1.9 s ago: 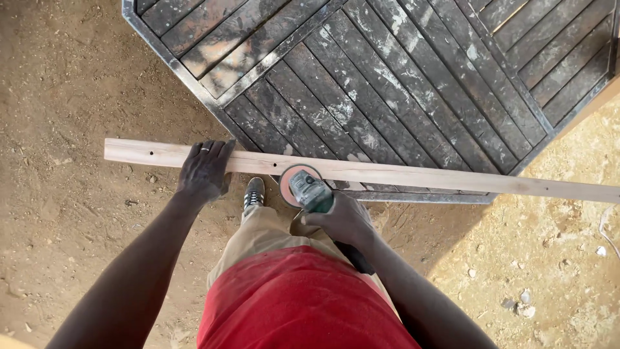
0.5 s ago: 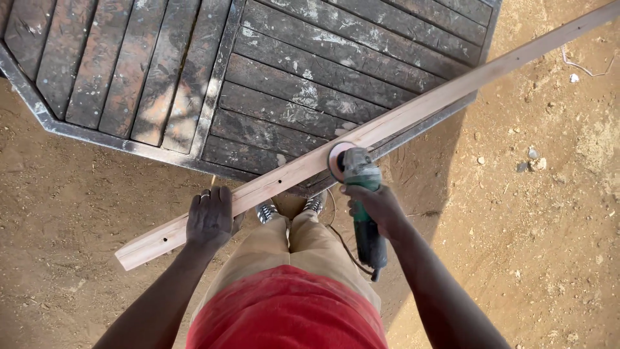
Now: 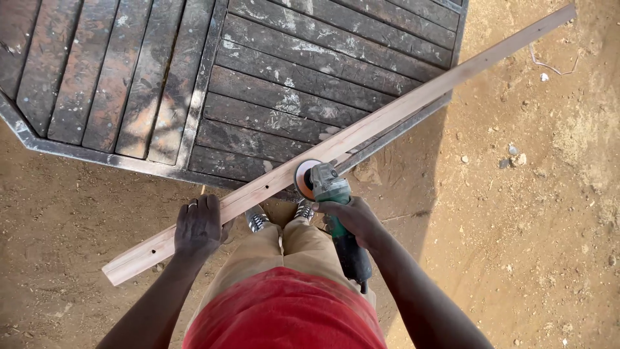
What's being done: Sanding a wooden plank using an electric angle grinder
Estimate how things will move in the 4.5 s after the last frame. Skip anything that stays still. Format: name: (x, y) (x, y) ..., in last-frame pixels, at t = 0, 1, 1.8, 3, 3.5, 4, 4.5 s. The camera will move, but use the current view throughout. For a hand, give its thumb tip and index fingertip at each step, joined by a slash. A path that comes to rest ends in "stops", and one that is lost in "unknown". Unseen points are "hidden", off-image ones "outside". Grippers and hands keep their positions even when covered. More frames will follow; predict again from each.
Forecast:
long pale wooden plank: (347, 140) (344, 141) (363, 130) (367, 126) stops
green corded angle grinder: (337, 213) (424, 133) (447, 123) (481, 104) (468, 119) (442, 142) (469, 116)
left hand: (229, 224)/(213, 200) (243, 216)/(215, 187) (306, 184)/(282, 149) (303, 181)/(281, 153) (305, 179)/(282, 153) (302, 179)/(279, 154) (307, 195)/(273, 162)
right hand: (316, 205)/(325, 210) (404, 115)/(407, 131) (429, 110)/(432, 119) (469, 87)/(470, 99) (451, 105)/(453, 117) (423, 136)/(427, 141) (449, 104)/(453, 118)

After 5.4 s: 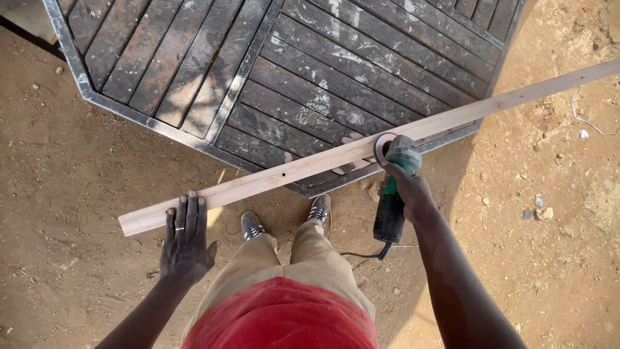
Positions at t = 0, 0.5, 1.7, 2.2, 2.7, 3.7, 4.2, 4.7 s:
long pale wooden plank: (370, 145) (371, 144) (368, 146) (364, 147) (350, 149) (337, 152) (328, 150) (329, 150)
green corded angle grinder: (395, 182) (364, 199) (269, 241) (310, 215) (277, 237) (246, 234) (189, 237) (164, 247)
left hand: (216, 245)/(202, 201) (206, 236)/(180, 200) (133, 204)/(134, 212) (133, 206)/(139, 213) (120, 204)/(142, 214) (101, 199)/(153, 213) (91, 199)/(149, 215) (96, 197)/(152, 215)
right hand: (374, 158)/(382, 179) (346, 188)/(349, 191) (240, 239)/(254, 240) (291, 197)/(299, 207) (249, 238)/(272, 232) (213, 246)/(252, 229) (156, 265)/(200, 228) (129, 278)/(173, 237)

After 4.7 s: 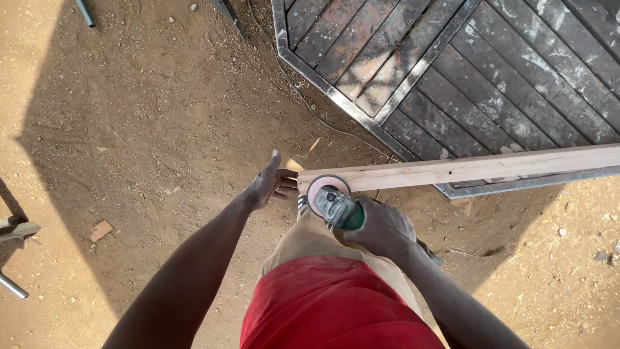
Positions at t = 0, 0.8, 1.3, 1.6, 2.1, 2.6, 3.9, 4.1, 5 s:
long pale wooden plank: (531, 163) (537, 162) (536, 162) (542, 161) (542, 161) (542, 160) (527, 159) (533, 159) (554, 161)
green corded angle grinder: (356, 216) (427, 234) (362, 235) (453, 232) (404, 233) (444, 227) (536, 220) (547, 215) (566, 210)
left hand: (274, 150)/(304, 176) (278, 152)/(301, 176) (278, 154)/(299, 175) (281, 154)/(299, 175) (284, 156)/(297, 174) (300, 160)/(294, 174) (307, 160)/(288, 177) (323, 161)/(278, 168) (504, 173)/(507, 130)
right hand: (332, 237)/(354, 207) (404, 237)/(425, 233) (341, 246)/(359, 231) (432, 222)/(436, 225) (385, 238)/(399, 235) (420, 226)/(428, 231) (519, 212)/(517, 213) (531, 211)/(533, 209) (549, 200)/(550, 203)

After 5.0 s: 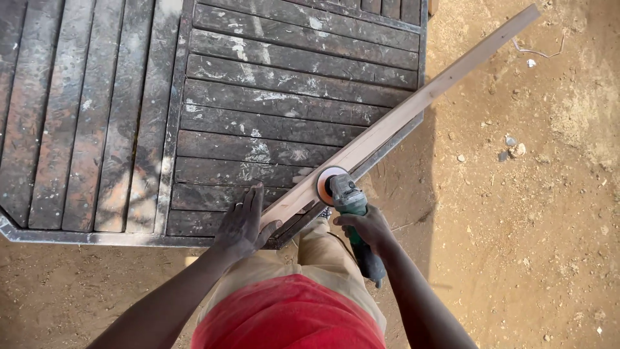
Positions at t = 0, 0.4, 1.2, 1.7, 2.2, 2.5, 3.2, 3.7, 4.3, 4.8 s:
long pale wooden plank: (315, 186) (329, 171) (276, 185) (246, 210) (247, 208) stops
green corded angle grinder: (354, 219) (438, 202) (439, 194) (381, 178) (295, 211) (366, 181) (334, 200) (311, 218) (296, 241) (342, 203)
left hand: (280, 224)/(261, 185) (326, 191)/(313, 169) (200, 254)/(188, 231) (193, 261)/(180, 242) (215, 248)/(194, 217) stops
right hand: (333, 221)/(342, 218) (416, 193)/(423, 198) (417, 192)/(425, 197) (358, 184)/(381, 174) (277, 232)/(300, 207) (343, 182)/(361, 184) (311, 196)/(324, 199) (286, 225)/(300, 221) (273, 257)/(294, 242) (322, 211)/(334, 209)

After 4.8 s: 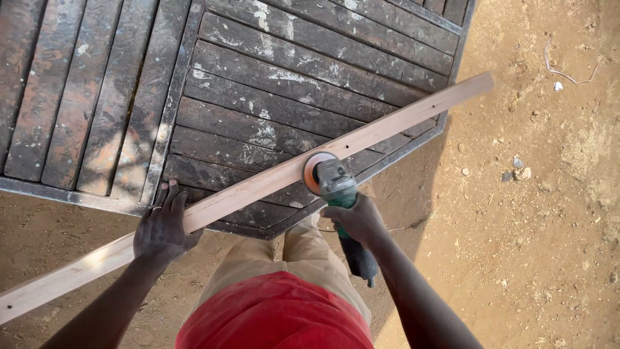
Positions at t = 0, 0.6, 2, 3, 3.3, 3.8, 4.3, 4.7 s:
long pale wooden plank: (247, 192) (250, 191) (266, 180) (272, 180) stops
green corded angle grinder: (344, 209) (398, 179) (452, 153) (478, 131) (491, 132) (504, 113) (500, 123) (446, 160)
left hand: (202, 231)/(184, 195) (201, 230)/(190, 191) (335, 169)/(318, 117) (331, 170)/(319, 120) (332, 169)/(318, 120) (331, 169)/(318, 121) (330, 172)/(318, 118) (328, 174)/(317, 120)
right hand: (321, 214)/(334, 214) (378, 175)/(384, 175) (429, 149)/(436, 151) (456, 125)/(460, 130) (473, 126)/(477, 131) (488, 103)/(490, 109) (483, 117)/(486, 117) (430, 166)/(434, 163)

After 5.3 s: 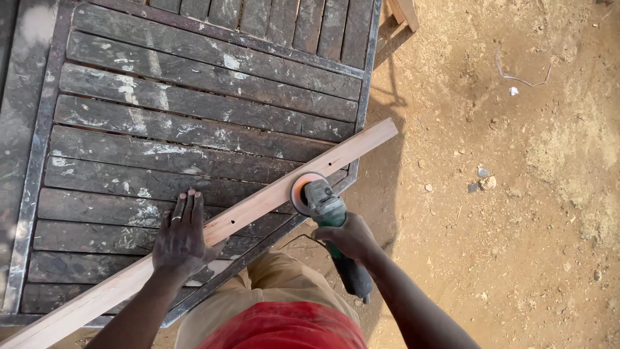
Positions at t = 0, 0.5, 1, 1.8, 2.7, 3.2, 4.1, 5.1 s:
long pale wooden plank: (136, 276) (136, 277) (135, 277) (136, 276) (111, 294) (115, 288) (116, 287) (129, 281)
green corded angle grinder: (335, 231) (397, 169) (377, 184) (404, 180) (266, 268) (240, 269) (220, 310) outside
left hand: (220, 244)/(199, 194) (225, 243)/(196, 195) (222, 243)/(196, 195) (226, 247)/(196, 196) (140, 306)/(82, 269) (60, 345)/outside (59, 339)/(0, 309) outside
right hand: (313, 236)/(323, 235) (377, 160)/(386, 164) (354, 180)/(363, 181) (387, 169)/(391, 171) (241, 272)/(255, 269) (216, 260)/(233, 258) (195, 311)/(211, 305) outside

